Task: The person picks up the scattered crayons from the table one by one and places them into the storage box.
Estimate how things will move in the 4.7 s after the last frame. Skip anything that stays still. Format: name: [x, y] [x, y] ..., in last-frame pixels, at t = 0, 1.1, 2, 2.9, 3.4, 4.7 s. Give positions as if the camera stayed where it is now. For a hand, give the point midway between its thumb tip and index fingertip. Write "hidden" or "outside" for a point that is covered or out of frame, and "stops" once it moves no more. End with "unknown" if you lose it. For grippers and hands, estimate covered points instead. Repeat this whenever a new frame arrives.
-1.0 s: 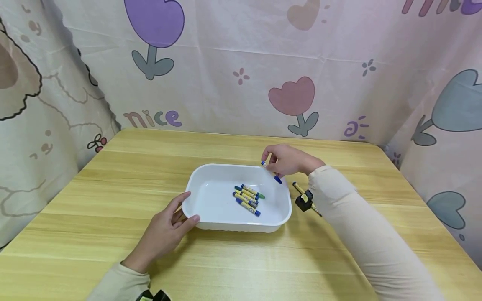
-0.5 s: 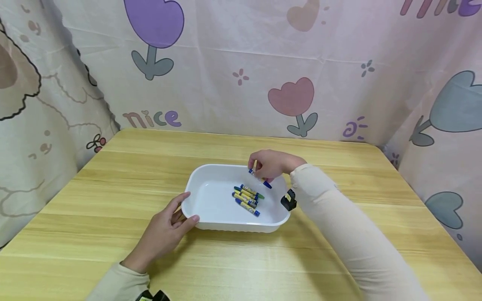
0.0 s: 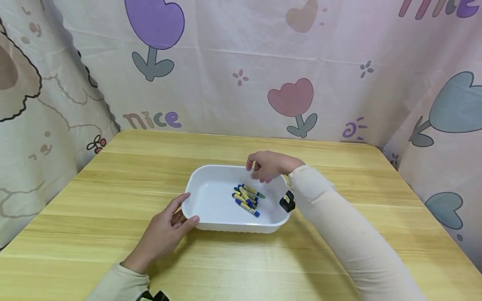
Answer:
light teal crayon: [300, 191] [300, 191] [302, 189] [290, 174] [276, 172] [232, 210]
right hand: [245, 176] [293, 180] [292, 185] [280, 170] [265, 169] [226, 191]

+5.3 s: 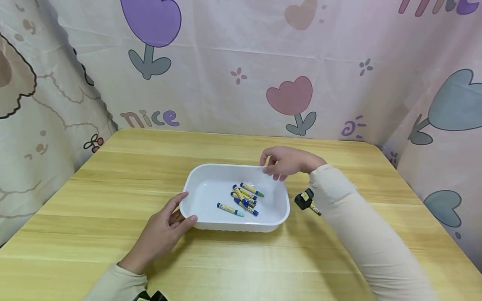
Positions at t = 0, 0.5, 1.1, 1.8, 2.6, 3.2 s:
gray crayon: [313, 207] [313, 207] [313, 207] [307, 197] [293, 177] [265, 176]
right hand: [258, 171] [286, 173] [297, 194] [296, 193] [282, 171] [253, 171]

